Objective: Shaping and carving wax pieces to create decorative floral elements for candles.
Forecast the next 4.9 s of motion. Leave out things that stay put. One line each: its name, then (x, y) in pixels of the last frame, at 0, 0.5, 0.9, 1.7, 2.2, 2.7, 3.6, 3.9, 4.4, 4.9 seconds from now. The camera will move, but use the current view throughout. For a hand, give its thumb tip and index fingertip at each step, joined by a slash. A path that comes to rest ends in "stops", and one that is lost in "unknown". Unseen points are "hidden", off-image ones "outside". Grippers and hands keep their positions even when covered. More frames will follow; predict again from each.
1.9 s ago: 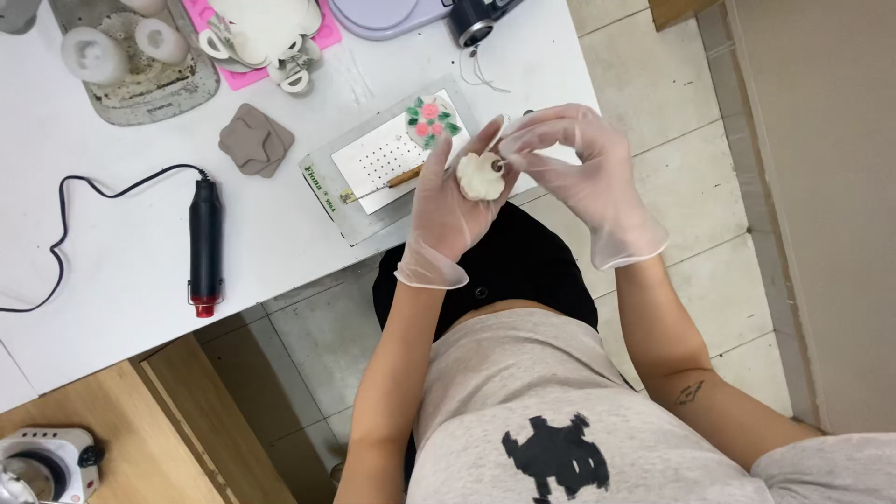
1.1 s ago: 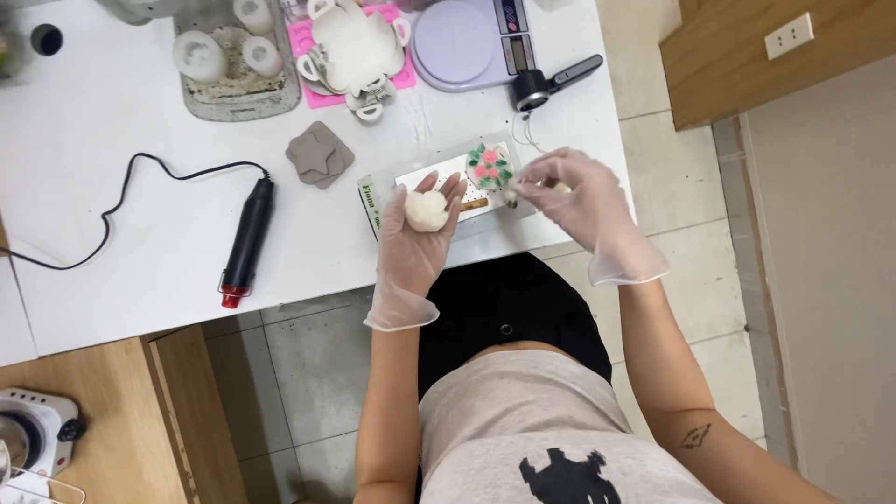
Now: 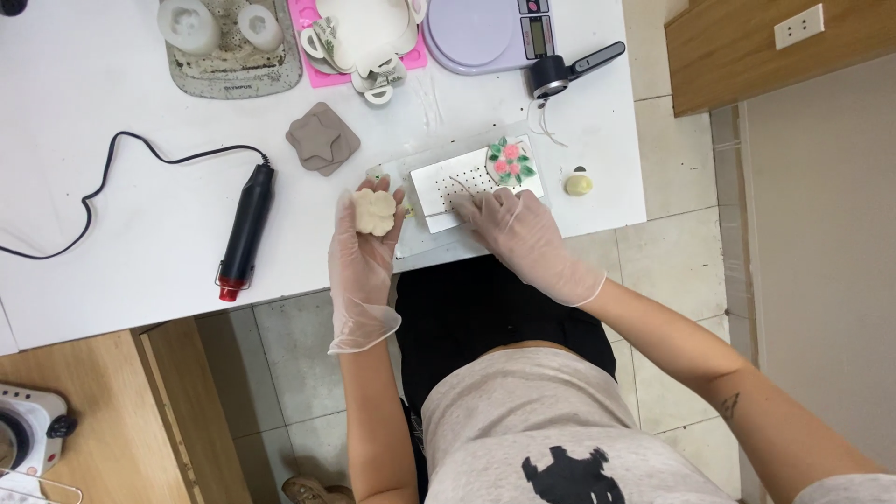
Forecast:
white wax flower candle: (372, 211) (394, 165) (467, 116) (518, 118) (522, 119) (527, 118) (526, 122) (524, 123) (518, 127) (504, 128)
wooden-handled needle tool: (451, 211) (503, 218) (575, 190) (617, 196) (619, 195) (621, 195) (614, 199) (610, 199) (594, 195) (571, 195)
left hand: (341, 199)/(368, 185) (346, 146)/(401, 124) (408, 100)/(477, 66) (463, 91)/(530, 50) (469, 91)/(534, 47) (478, 93)/(540, 48) (484, 97)/(535, 57) (484, 95)/(532, 56) (486, 102)/(519, 55) (472, 107)/(508, 67)
right hand: (477, 239)/(461, 204) (499, 235)/(504, 220) (566, 193)/(579, 176) (598, 196)/(618, 177) (604, 194)/(624, 175) (604, 194)/(624, 178) (602, 195)/(618, 177) (595, 201)/(614, 176) (581, 194)/(600, 173) (561, 192)/(577, 171)

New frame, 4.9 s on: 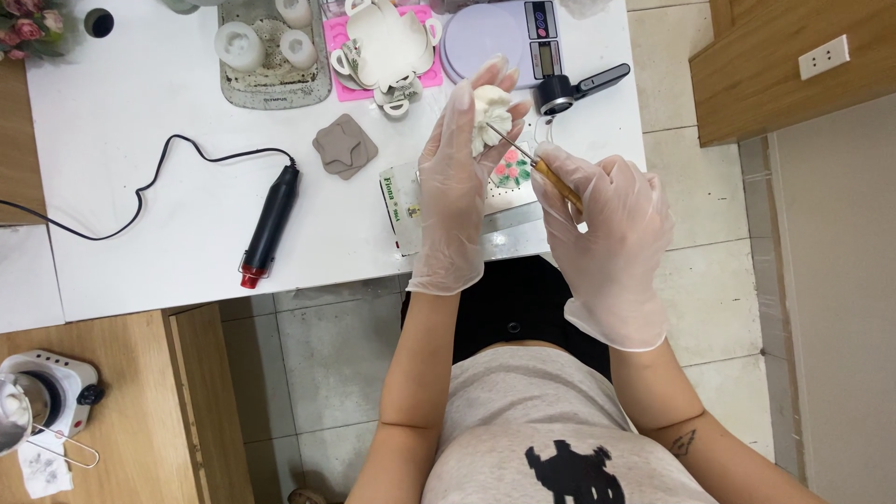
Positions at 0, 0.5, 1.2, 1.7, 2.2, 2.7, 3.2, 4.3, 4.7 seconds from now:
white wax flower candle: (489, 118) (476, 126) (469, 134) (482, 134) (480, 135) (494, 133) (492, 136) (474, 148) (459, 143)
wooden-handled needle tool: (538, 164) (516, 162) (499, 159) (504, 162) (506, 160) (504, 156) (501, 158) (514, 177) (561, 174)
left hand: (458, 95)/(493, 67) (448, 106)/(476, 81) (444, 116)/(470, 94) (456, 116)/(480, 95) (452, 118)/(480, 96) (468, 119)/(498, 100) (467, 119)/(495, 103) (441, 117)/(483, 108) (423, 120)/(466, 104)
right hand: (538, 173)/(549, 150) (513, 173)/(527, 166) (494, 167)/(513, 162) (489, 163)/(506, 158) (505, 174)/(518, 156) (502, 167)/(521, 160) (498, 167)/(524, 164) (517, 197)/(538, 194) (573, 177)/(596, 196)

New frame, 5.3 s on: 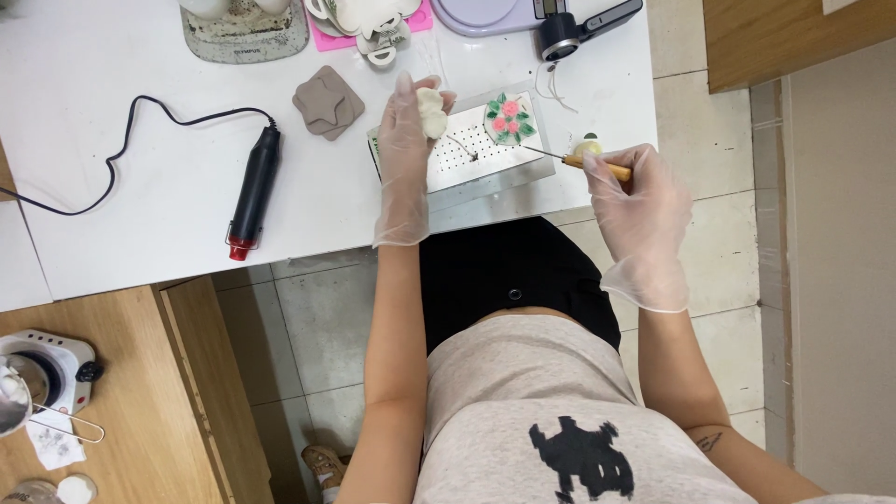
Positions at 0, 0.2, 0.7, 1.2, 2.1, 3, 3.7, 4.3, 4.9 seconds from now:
white wax flower candle: (431, 113) (426, 108) (435, 111) (462, 119) (510, 133) (528, 145) (551, 165) (552, 169) (486, 128)
wooden-handled needle tool: (574, 161) (567, 166) (558, 145) (575, 141) (591, 176) (579, 167) (551, 165) (533, 163) (514, 158)
left hand: (400, 80)/(431, 83) (394, 71)/(432, 75) (398, 86)/(440, 76) (436, 95)/(467, 89) (543, 147)/(508, 86) (514, 147)/(533, 82) (611, 174)/(570, 103) (598, 173)/(578, 122) (515, 109)/(499, 75)
right hand: (587, 155)/(609, 170) (579, 155)/(600, 177) (566, 159)/(581, 155) (588, 155)/(597, 154) (614, 185)/(627, 190) (582, 171)/(606, 182) (546, 189)/(538, 173) (556, 177)/(543, 171) (507, 164)/(515, 157)

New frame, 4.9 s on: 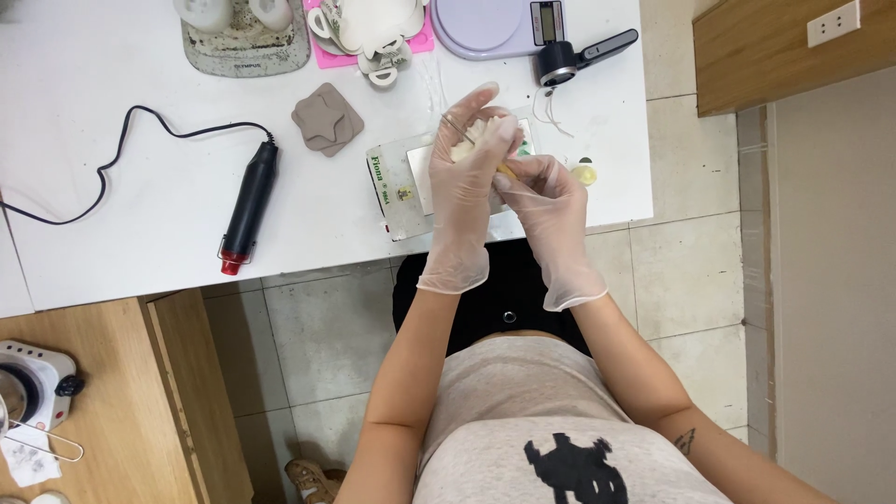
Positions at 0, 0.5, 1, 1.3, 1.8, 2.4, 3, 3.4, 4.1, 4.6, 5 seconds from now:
white wax flower candle: (479, 141) (490, 136) (472, 144) (479, 139) (539, 120) (432, 162) (397, 134) (410, 142) (411, 140) (421, 146) (475, 125)
wooden-handled needle tool: (505, 171) (507, 153) (493, 158) (497, 153) (556, 133) (457, 170) (527, 196) (615, 129) (582, 114) stops
candle wick with metal tab: (486, 168) (486, 168) (486, 168) (486, 168) (486, 168) (486, 168) (486, 168) (486, 168) (486, 168) (503, 150) (528, 154)
left hand: (508, 124)/(493, 90) (417, 111)/(470, 90) (387, 114)/(424, 100) (173, 206)/(191, 179) outside (341, 206)/(301, 148) (400, 115)/(401, 102) (369, 111)/(415, 93) (375, 114)/(416, 103) (384, 121)/(425, 106) (434, 100)/(487, 74)
right hand: (499, 177)/(507, 170) (515, 161)/(511, 158) (501, 165)/(505, 160) (505, 163)/(507, 155) (572, 142)/(575, 141) (464, 179)/(468, 167) (539, 209)/(542, 194) (620, 132)/(630, 137) (527, 164)/(544, 140) (508, 159)/(518, 155) (546, 167)/(543, 138)

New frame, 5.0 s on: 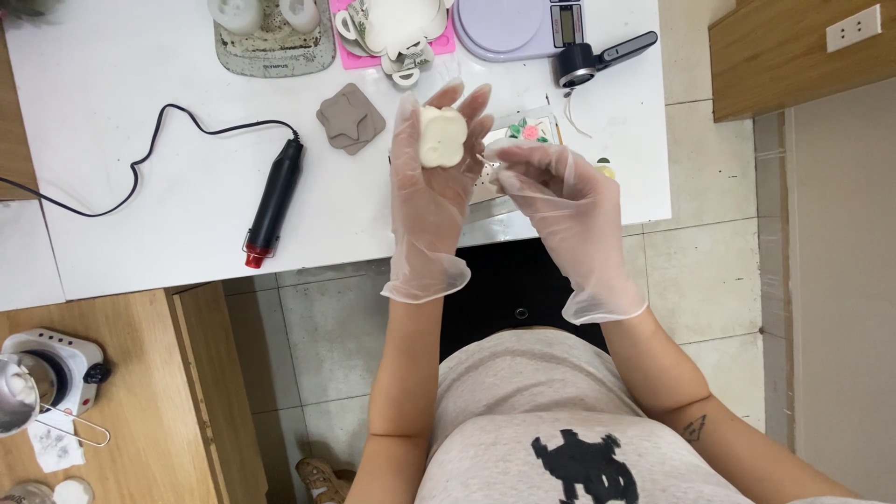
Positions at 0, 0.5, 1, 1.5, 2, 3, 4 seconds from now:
white wax flower candle: (441, 136) (486, 137) stops
candle wick with metal tab: (489, 162) (519, 147) (509, 151) (516, 152) (519, 153) stops
left hand: (401, 113)/(452, 88) (443, 112)/(499, 80) (447, 110)/(502, 81) (458, 110)/(500, 79) (462, 108)/(498, 81) (470, 115)/(497, 88) (468, 112)/(493, 89)
right hand: (507, 175)/(504, 147) (534, 162)/(562, 139) (523, 163)/(543, 126) (509, 164)/(530, 131) (508, 156)/(525, 138) (500, 157)/(518, 148) (504, 158)/(518, 144)

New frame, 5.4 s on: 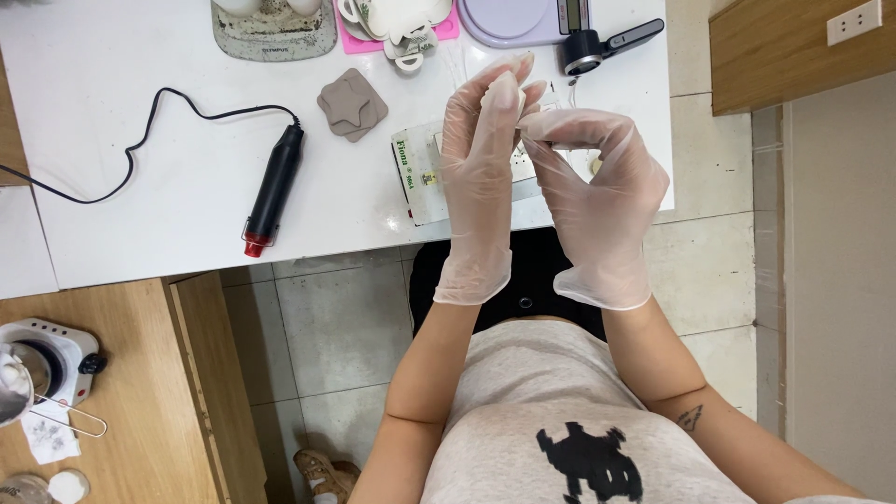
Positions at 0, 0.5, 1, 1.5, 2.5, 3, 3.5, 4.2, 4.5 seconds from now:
white wax flower candle: (510, 106) (505, 106) (520, 110) (516, 105) (543, 149) (533, 139) (543, 140) (579, 158) (580, 181)
candle wick with metal tab: (526, 130) (537, 136) (538, 136) (530, 139) (539, 148) (543, 132) (547, 117) (574, 177) (569, 191)
left hand: (502, 91)/(509, 70) (506, 94)/(507, 69) (506, 95)/(515, 74) (508, 95)/(511, 74) (585, 168)/(561, 104) (579, 160)/(551, 139) (542, 119)/(549, 123) (589, 188)/(577, 129) (584, 203)/(581, 146)
right hand: (530, 141)/(558, 130) (524, 141)/(565, 119) (529, 143)/(567, 126) (530, 153)/(546, 133) (567, 152)/(559, 121) (555, 134)/(566, 120) (555, 104)/(563, 107) (586, 96)/(570, 105) (579, 134)/(563, 146)

